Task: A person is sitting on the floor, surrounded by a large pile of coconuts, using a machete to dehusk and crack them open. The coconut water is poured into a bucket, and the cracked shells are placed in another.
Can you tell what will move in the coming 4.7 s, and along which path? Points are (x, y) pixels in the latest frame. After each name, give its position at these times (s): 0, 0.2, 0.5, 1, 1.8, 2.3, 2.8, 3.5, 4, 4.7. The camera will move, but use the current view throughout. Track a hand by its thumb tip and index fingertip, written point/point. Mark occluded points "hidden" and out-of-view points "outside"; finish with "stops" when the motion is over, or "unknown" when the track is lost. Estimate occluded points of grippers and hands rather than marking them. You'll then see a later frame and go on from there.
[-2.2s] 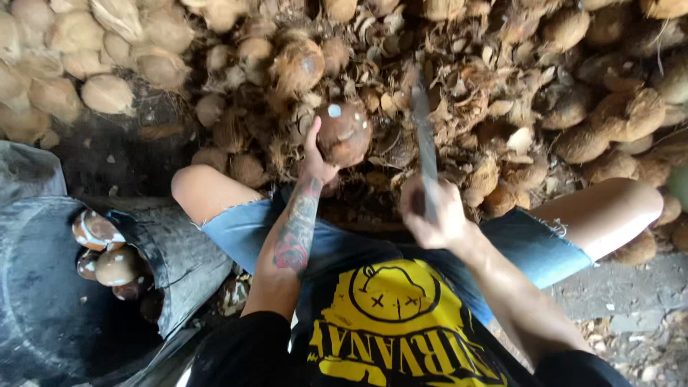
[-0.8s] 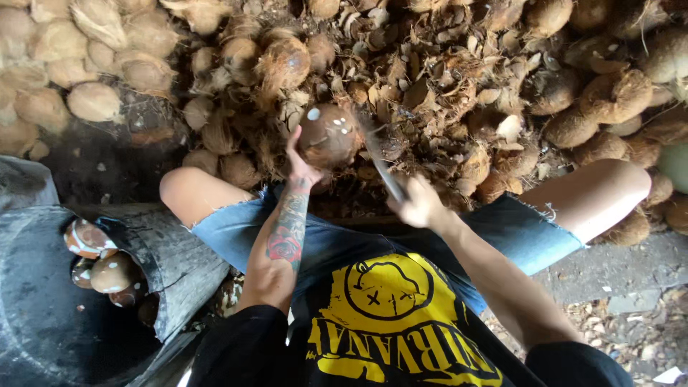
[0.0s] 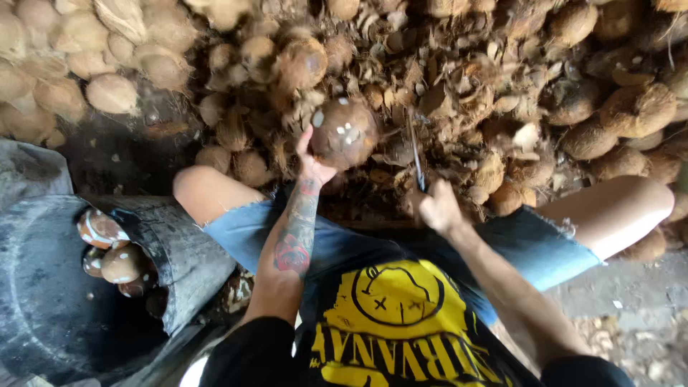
machete: (416, 156) (489, 149) (413, 171) (417, 161) (405, 173) (469, 276) (449, 143) (458, 171) (415, 153) (434, 132)
brown coconut with white spots: (343, 133) (343, 131) (344, 135) (344, 134) (334, 139) (328, 133) (355, 145) (350, 143) (344, 135) (344, 137)
left hand: (310, 118)/(334, 118) (317, 118)/(334, 120) (309, 121)/(336, 117) (320, 121)/(338, 121) (295, 122)/(306, 117) (294, 125)/(307, 123) (343, 130)/(346, 131) (322, 124)/(346, 128) (305, 116)/(327, 121) (312, 119)/(325, 122)
right hand: (411, 203)/(413, 221) (418, 204)/(421, 207) (403, 202)/(409, 225) (404, 207)/(410, 202) (401, 211)/(405, 229) (408, 240)/(411, 242) (419, 214)/(419, 226) (408, 216)/(412, 224) (410, 201)/(412, 207) (407, 210)/(413, 214)

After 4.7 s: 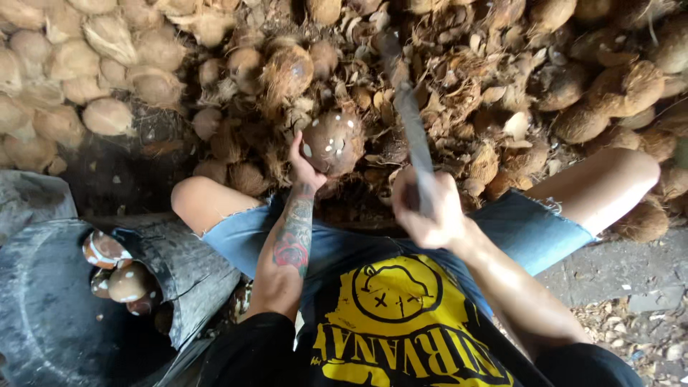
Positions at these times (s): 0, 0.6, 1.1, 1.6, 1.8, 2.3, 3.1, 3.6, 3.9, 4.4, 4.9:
machete: (414, 129) (381, 152) (389, 159) (362, 159) (379, 152) (387, 181) (372, 147) (394, 175) (421, 98) (386, 129) (388, 173)
brown coconut with white spots: (333, 143) (336, 143) (325, 140) (335, 136) (331, 133) (328, 129) (329, 131) (330, 135) (335, 139) (317, 116) (331, 132)
left hand: (300, 129)/(314, 130) (296, 128)/(321, 128) (279, 133)/(299, 124) (309, 124)/(327, 127) (302, 128)/(322, 124) (296, 130)/(313, 125) (298, 132)/(309, 126) (292, 133)/(312, 124) (305, 129)/(320, 127) (281, 120)/(300, 114) (296, 129)/(313, 122)
right hand: (396, 208)/(402, 211) (393, 215)/(400, 215) (393, 205)/(402, 227) (376, 203)/(378, 195) (389, 209)/(392, 214) (379, 202)/(385, 198) (381, 198)/(389, 202) (382, 199)/(383, 192) (398, 186)/(398, 193) (392, 189)/(397, 200) (379, 201)/(384, 207)

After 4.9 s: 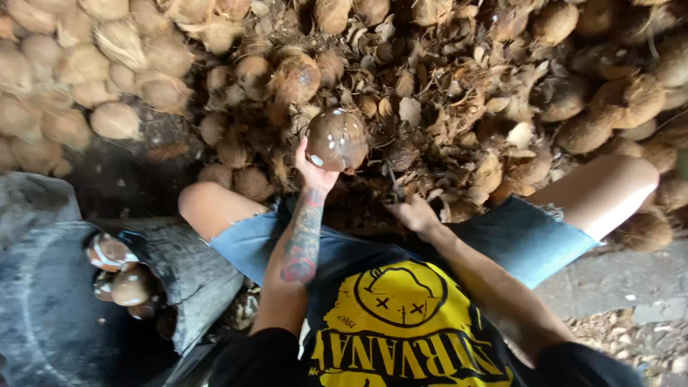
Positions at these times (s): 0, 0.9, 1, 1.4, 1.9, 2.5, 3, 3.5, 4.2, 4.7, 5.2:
machete: (392, 181) (447, 123) (510, 210) (391, 146) (379, 178) (617, 222) (385, 152) (393, 172) (391, 149) (400, 180) (371, 169)
brown coconut with white spots: (337, 140) (335, 147) (334, 149) (323, 136) (334, 144) (327, 153) (327, 142) (333, 152) (346, 153) (342, 155) (339, 152)
left hand: (302, 136)/(318, 129) (301, 135)/(316, 132) (304, 139)/(319, 136) (290, 136)/(304, 132) (300, 135)/(310, 130) (288, 147)/(318, 137) (290, 149)/(312, 152) (299, 151)/(311, 145) (331, 143)/(342, 137) (317, 143)/(327, 143) (326, 144)/(334, 144)
right hand: (383, 208)/(388, 214) (395, 199)/(401, 201) (390, 205)/(400, 203) (393, 200)/(404, 207) (384, 219)/(392, 228) (418, 238)/(435, 247) (391, 205)/(401, 217) (389, 206)/(397, 232) (399, 199)/(408, 218) (390, 210)/(401, 234) (383, 214)/(388, 212)

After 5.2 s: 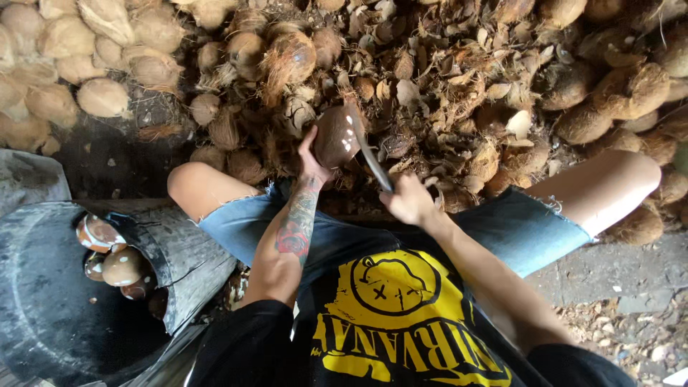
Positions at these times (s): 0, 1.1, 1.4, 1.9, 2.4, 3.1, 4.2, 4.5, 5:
machete: (368, 154) (372, 163) (387, 164) (396, 137) (399, 150) (401, 139) (544, 150) (559, 130) (536, 104)
brown coconut with white spots: (337, 135) (334, 135) (332, 129) (333, 119) (256, 124) (93, 297) (143, 294) stops
left hand: (323, 127)/(332, 126) (307, 124)/(337, 116) (303, 122)/(329, 117) (298, 118)/(319, 116) (207, 158)/(234, 115) (86, 286)/(83, 283) (367, 190)/(370, 171) (337, 190)/(335, 161) (415, 150)/(428, 131)
right hand: (379, 200)/(384, 198) (378, 215)/(389, 216) (388, 212)/(390, 207) (400, 196)/(407, 194) (396, 191)/(402, 199) (414, 183)/(416, 191) (519, 166)/(521, 169) (537, 150)/(539, 157) (514, 133)/(512, 141)

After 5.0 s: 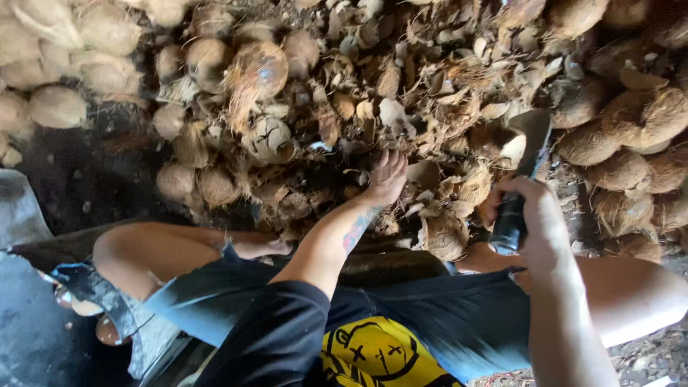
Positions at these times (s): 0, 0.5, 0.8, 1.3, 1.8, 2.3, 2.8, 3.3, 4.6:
machete: (529, 159) (527, 162) (501, 165) (486, 177) (477, 172) (435, 196) (402, 205) (439, 284) (331, 207)
small tan fibrous coconut: hidden hidden (376, 166) (385, 159) (381, 162) (323, 171) (315, 164) (311, 163) (309, 167)
left hand: (401, 172)/(415, 151) (383, 191)/(372, 178) (390, 181)/(363, 153) (406, 171)/(373, 141) (396, 159)/(377, 143) (289, 145)/(313, 145) (275, 147)/(293, 140) (282, 155)/(308, 151) (298, 161)/(311, 152)
right hand: (503, 188)/(499, 199) (493, 199)/(489, 215) (474, 199)/(470, 213) (461, 211)/(455, 226) (445, 212)/(440, 222) (398, 266)/(395, 265) (375, 273)/(374, 276) (347, 311)/(350, 314) (349, 263)/(361, 263)

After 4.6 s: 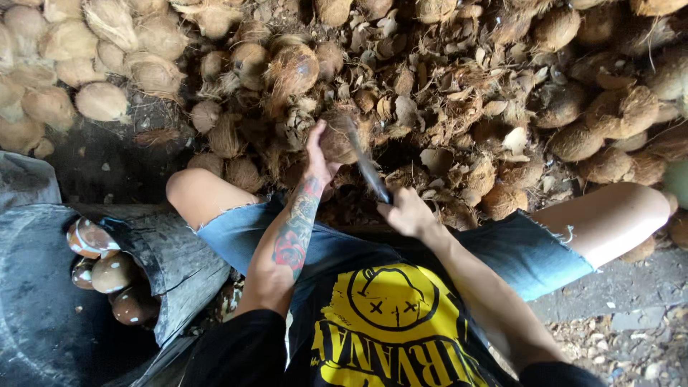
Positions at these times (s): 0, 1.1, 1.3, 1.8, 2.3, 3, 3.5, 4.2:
machete: (365, 163) (405, 158) (416, 160) (370, 167) (387, 195) (389, 152) (384, 176) (383, 168)
small tan fibrous coconut: (343, 138) (345, 134) (345, 147) (339, 141) (341, 140) (340, 143) (346, 157) (344, 156)
left hand: (336, 126)/(343, 128) (314, 126)/(336, 124) (323, 128)/(342, 130) (322, 126)/(340, 130) (309, 121)/(335, 117) (314, 122)/(327, 121) (340, 127)/(347, 136) (337, 132)/(344, 140)
right hand: (381, 214)/(390, 218) (398, 208)/(404, 229) (398, 214)/(397, 208) (394, 218)/(396, 214) (385, 248)/(389, 251) (403, 221)/(402, 209) (404, 223)/(414, 231) (400, 214)/(408, 227)

